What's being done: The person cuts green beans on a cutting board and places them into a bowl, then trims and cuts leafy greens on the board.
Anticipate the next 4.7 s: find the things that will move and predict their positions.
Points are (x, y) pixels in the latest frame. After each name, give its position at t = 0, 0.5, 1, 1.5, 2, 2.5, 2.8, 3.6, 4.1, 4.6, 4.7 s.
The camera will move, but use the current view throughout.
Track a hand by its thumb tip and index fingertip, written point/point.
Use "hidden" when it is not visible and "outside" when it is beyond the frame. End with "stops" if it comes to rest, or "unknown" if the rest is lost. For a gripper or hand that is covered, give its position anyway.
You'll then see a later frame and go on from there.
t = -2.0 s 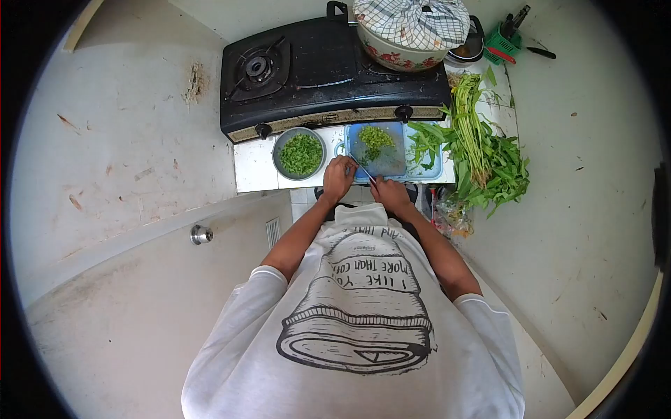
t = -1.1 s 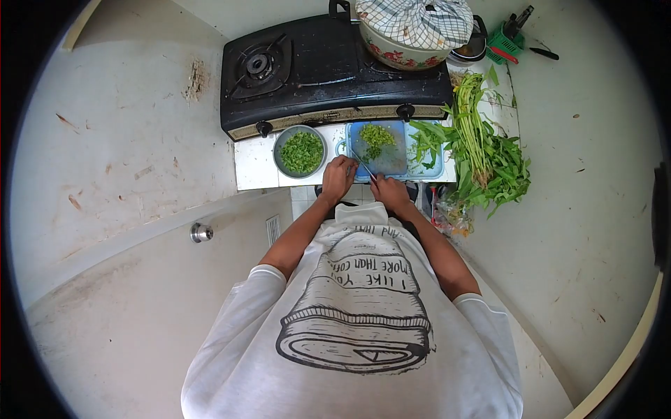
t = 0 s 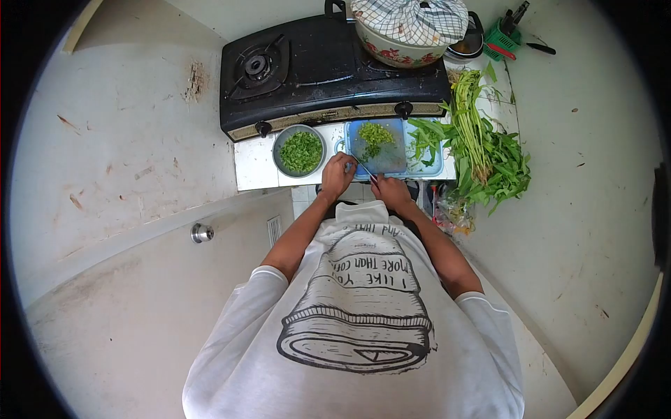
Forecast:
red-handled kitchen knife: (367, 171) (367, 170) (369, 166) (367, 172) (367, 172) (368, 168) (371, 174) (382, 153) stops
left hand: (354, 167)/(354, 164) (354, 166)/(354, 163) (355, 166)/(355, 163) (354, 166)/(354, 163) (354, 164)/(351, 162) (356, 163)/(347, 161) (357, 163)/(347, 162) (355, 157)/(351, 146) (369, 156)/(373, 141) (366, 157)/(366, 137) (366, 158)/(367, 138)
right hand: (373, 185)/(382, 182) (376, 186)/(384, 181) (377, 183)/(385, 179) (374, 186)/(382, 182) (376, 187)/(384, 182) (376, 184)/(384, 181) (376, 187)/(384, 183) (389, 162)/(398, 160) stops

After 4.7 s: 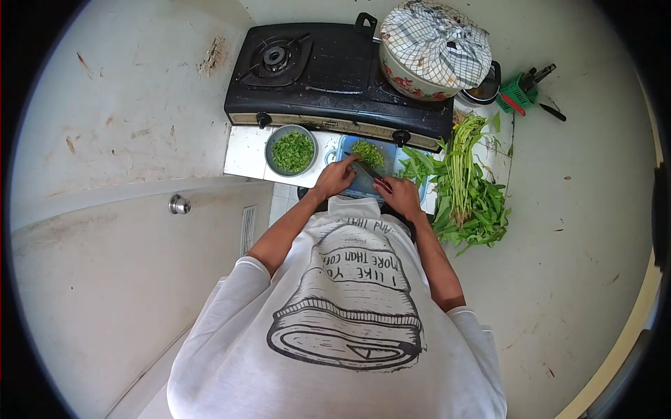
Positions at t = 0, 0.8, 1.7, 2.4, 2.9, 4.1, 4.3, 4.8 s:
red-handled kitchen knife: (373, 175) (372, 175) (359, 177) (367, 178) (373, 178) (410, 235) stops
left hand: (353, 174)/(359, 156) (345, 170)/(348, 148) (326, 173)/(327, 162) (342, 176)/(349, 158) (347, 167)/(357, 147) (398, 184)/(406, 182) (394, 177)/(402, 177) (407, 172)/(406, 172)
right hand: (377, 186)/(387, 187) (377, 187)/(385, 188) (364, 187)/(372, 187) (370, 188)/(377, 189) (375, 189)/(383, 192) (405, 234)/(402, 240) stops

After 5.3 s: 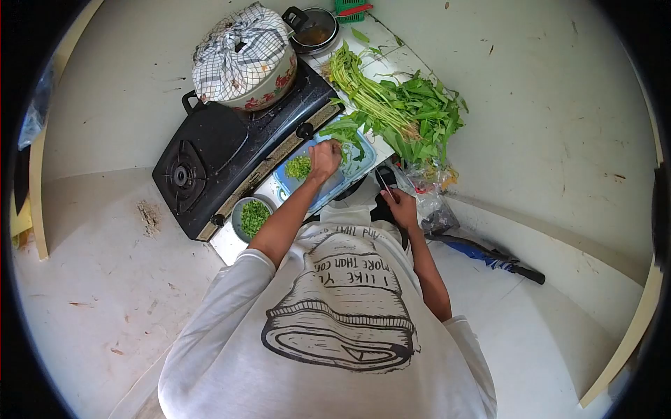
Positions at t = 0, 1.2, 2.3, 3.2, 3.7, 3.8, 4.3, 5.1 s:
red-handled kitchen knife: (388, 190) (321, 129) (309, 131) (304, 146) (305, 144) (307, 148) (331, 190) (321, 191)
long green leaf: (343, 153) (315, 163) (310, 165) (307, 181) (298, 177) (302, 178) (298, 191) (299, 191)
left hand: (338, 148)/(340, 148) (299, 159)/(301, 154) (306, 167)/(307, 161) (303, 181)/(304, 177) (301, 184)/(301, 180) (301, 189)/(300, 185) (296, 200)/(296, 194) (299, 203)/(298, 192)
right hand: (384, 192)/(390, 199) (317, 160)/(325, 151) (309, 159)/(315, 150) (302, 172)/(309, 165) (304, 169)/(312, 163) (311, 171)/(317, 166) (336, 197)/(345, 190) (326, 197)/(338, 191)

